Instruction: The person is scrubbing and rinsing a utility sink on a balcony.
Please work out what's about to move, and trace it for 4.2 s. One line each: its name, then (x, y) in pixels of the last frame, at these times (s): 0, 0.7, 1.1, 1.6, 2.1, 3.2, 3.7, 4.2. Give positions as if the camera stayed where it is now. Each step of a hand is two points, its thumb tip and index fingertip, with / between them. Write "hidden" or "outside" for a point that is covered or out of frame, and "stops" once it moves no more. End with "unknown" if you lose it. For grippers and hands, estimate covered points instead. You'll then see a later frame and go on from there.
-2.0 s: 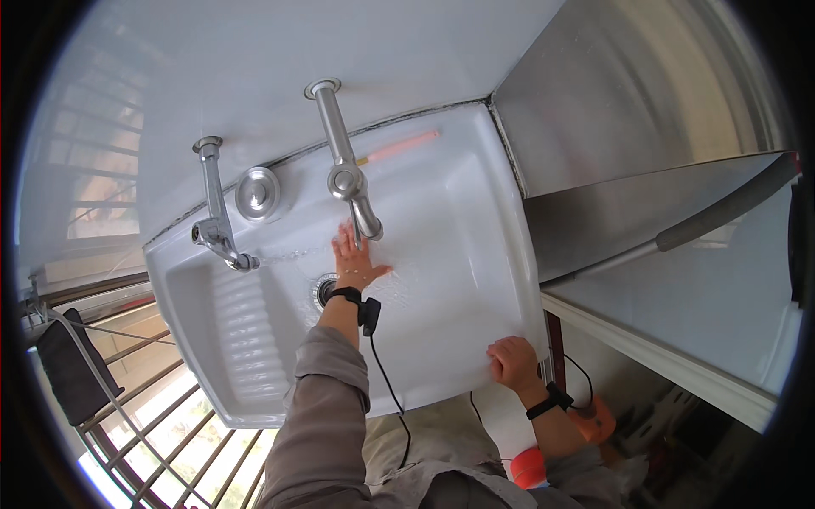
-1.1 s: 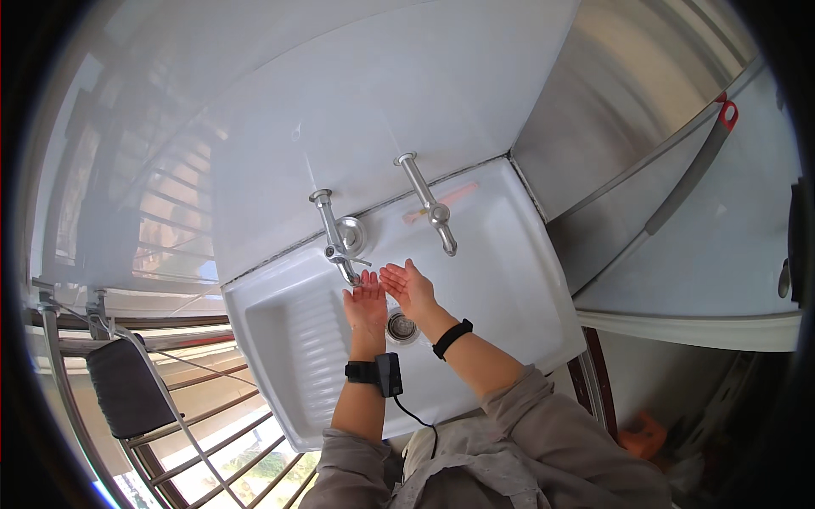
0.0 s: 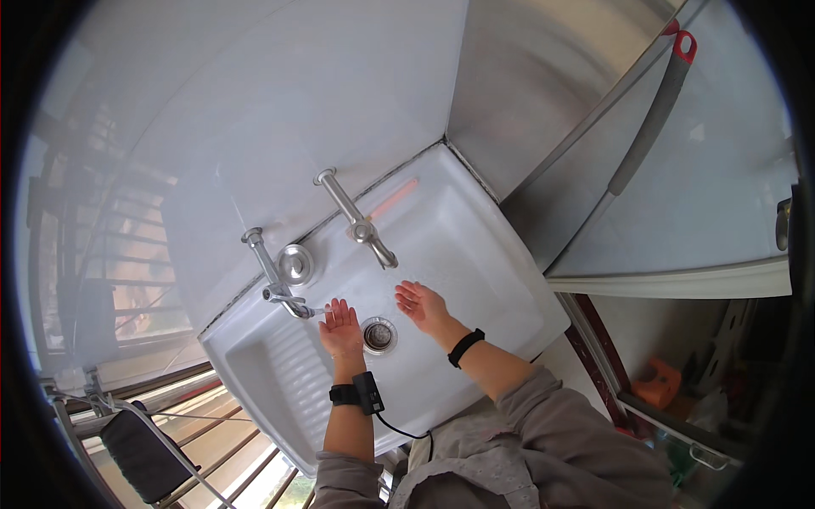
left hand: (319, 322)/(327, 303) (329, 296)/(343, 276) (326, 335)/(336, 317) (303, 326)/(313, 308) (302, 330)/(309, 311) (339, 363)/(341, 358) (359, 425)/(349, 415) (359, 430)/(350, 422)
right hand: (413, 281)/(401, 283) (411, 230)/(402, 225) (393, 231)/(394, 223) (352, 289)/(337, 295) (351, 284)/(332, 293) (473, 293)/(471, 283) (483, 294)/(479, 270) (466, 313)/(474, 298)

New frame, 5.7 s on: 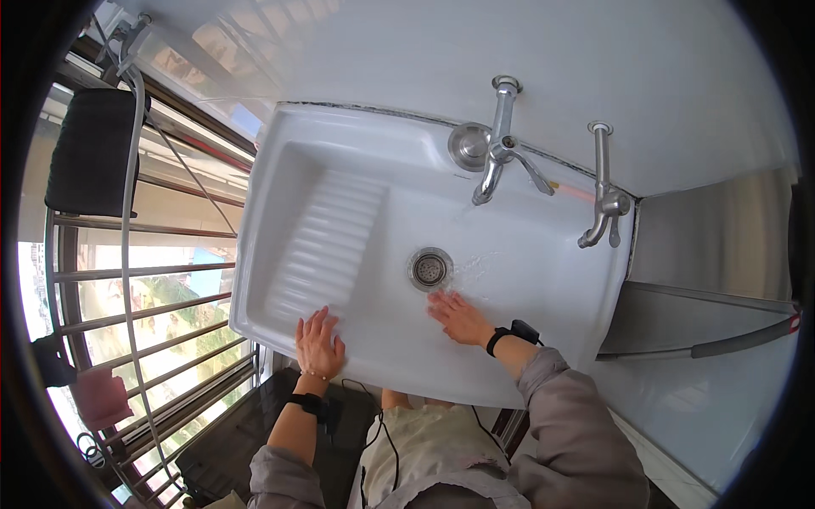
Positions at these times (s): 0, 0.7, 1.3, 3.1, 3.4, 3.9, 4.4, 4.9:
round metal drain cover: (471, 146) (471, 146) (471, 146) (471, 146) (471, 146) (471, 146) (469, 247) (437, 218)
right hand: (445, 324)/(433, 303) (460, 328)/(491, 299) (475, 175)/(476, 176) (425, 295)/(416, 289) (399, 314)/(387, 305) (471, 298)/(465, 297) (483, 247)/(481, 228) (454, 222)/(465, 211)

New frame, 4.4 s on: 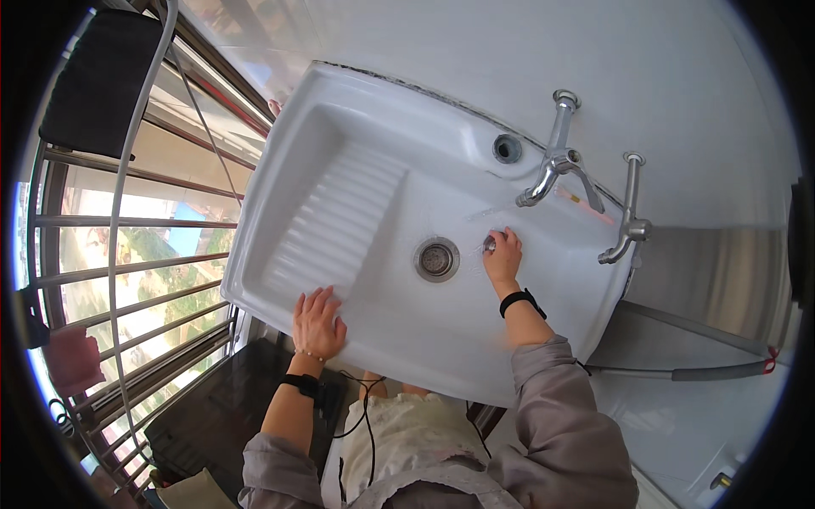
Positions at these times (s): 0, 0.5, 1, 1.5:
round metal drain cover: (493, 244) (470, 211) (391, 277) (488, 228)
right hand: (493, 246)/(494, 227) (470, 216)/(482, 208) (398, 269)/(386, 276) (487, 221)/(483, 230)

